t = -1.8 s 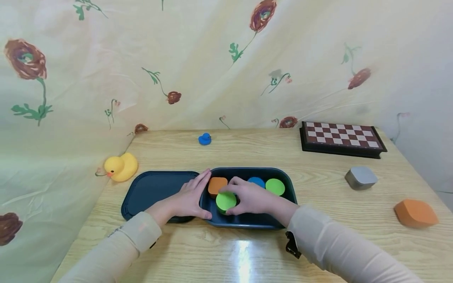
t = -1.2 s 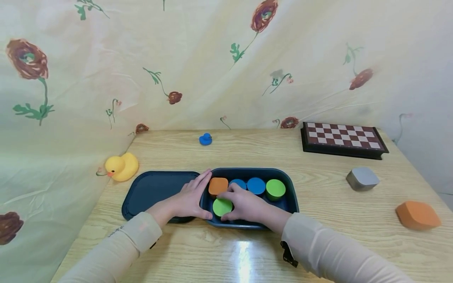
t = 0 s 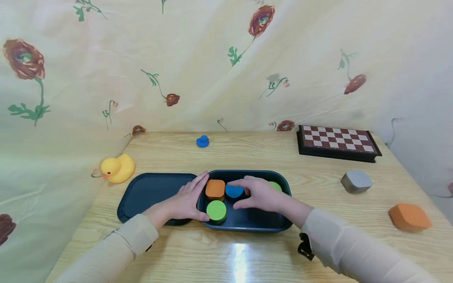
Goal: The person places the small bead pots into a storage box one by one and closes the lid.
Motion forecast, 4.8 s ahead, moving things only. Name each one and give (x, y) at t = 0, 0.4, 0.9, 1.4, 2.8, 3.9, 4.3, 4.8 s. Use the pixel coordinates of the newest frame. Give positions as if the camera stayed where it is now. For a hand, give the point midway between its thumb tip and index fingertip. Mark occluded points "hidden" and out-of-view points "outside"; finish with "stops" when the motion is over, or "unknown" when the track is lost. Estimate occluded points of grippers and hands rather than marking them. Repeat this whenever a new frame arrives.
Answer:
square white bead pot: (357, 182) (357, 182) (357, 182) hidden (356, 181) (343, 178) (324, 171) (295, 174)
right hand: (238, 195) (261, 185) (295, 177) (333, 169) (361, 180) (349, 178) (329, 170) (301, 173)

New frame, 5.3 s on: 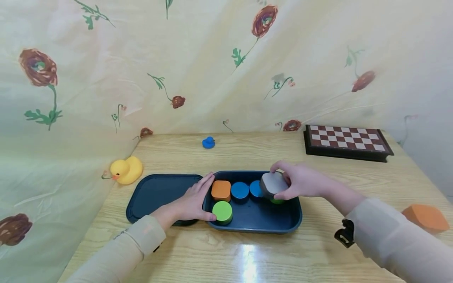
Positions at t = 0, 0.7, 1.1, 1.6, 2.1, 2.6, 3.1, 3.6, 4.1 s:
square white bead pot: (273, 185) (254, 201) (247, 209) (244, 210) stops
right hand: (280, 185) (262, 200) (255, 210) (252, 212) (250, 210) (253, 204) (274, 188) (301, 176) (333, 179)

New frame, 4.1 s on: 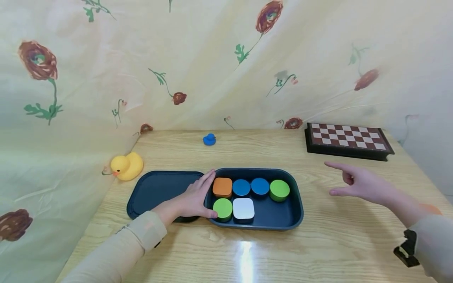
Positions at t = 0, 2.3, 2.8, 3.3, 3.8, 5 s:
square orange bead pot: (432, 209) hidden (369, 188) (327, 183) (295, 187) (266, 206)

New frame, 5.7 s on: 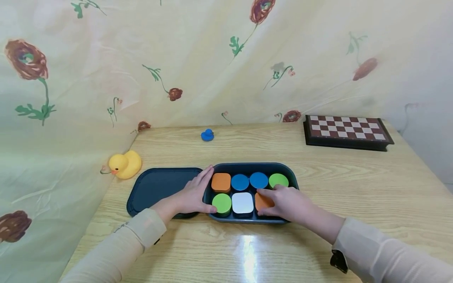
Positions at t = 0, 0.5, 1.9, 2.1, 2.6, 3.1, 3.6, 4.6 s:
right hand: (265, 203) (265, 204) (280, 185) (283, 183) (292, 179) (299, 176) (300, 174) (304, 170)

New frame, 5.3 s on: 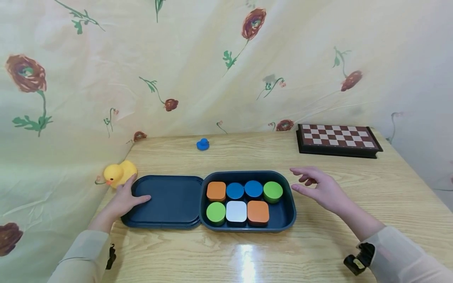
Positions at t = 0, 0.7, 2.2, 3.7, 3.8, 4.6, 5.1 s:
dark blue box lid: (163, 201) (162, 198) (202, 143) (248, 142) (248, 141) (251, 150) (250, 158)
left hand: (150, 185) (145, 177) (178, 124) (218, 128) (219, 128) (216, 138) (216, 149)
right hand: (299, 177) (299, 174) (285, 140) (291, 116) (294, 116) (299, 133) (301, 147)

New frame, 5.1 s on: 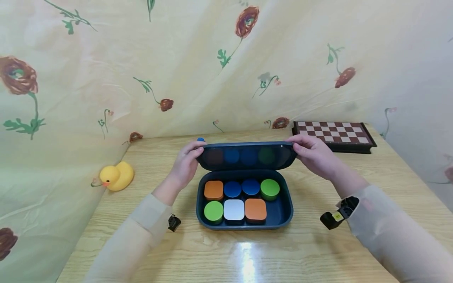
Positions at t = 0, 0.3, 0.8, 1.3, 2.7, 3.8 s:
dark blue box lid: (246, 156) (246, 161) (245, 174) (247, 187) (244, 198) (244, 198)
left hand: (212, 148) (212, 159) (212, 179) (214, 202) (213, 224) (212, 195)
right hand: (296, 144) (294, 155) (296, 178) (296, 202) (292, 224) (287, 194)

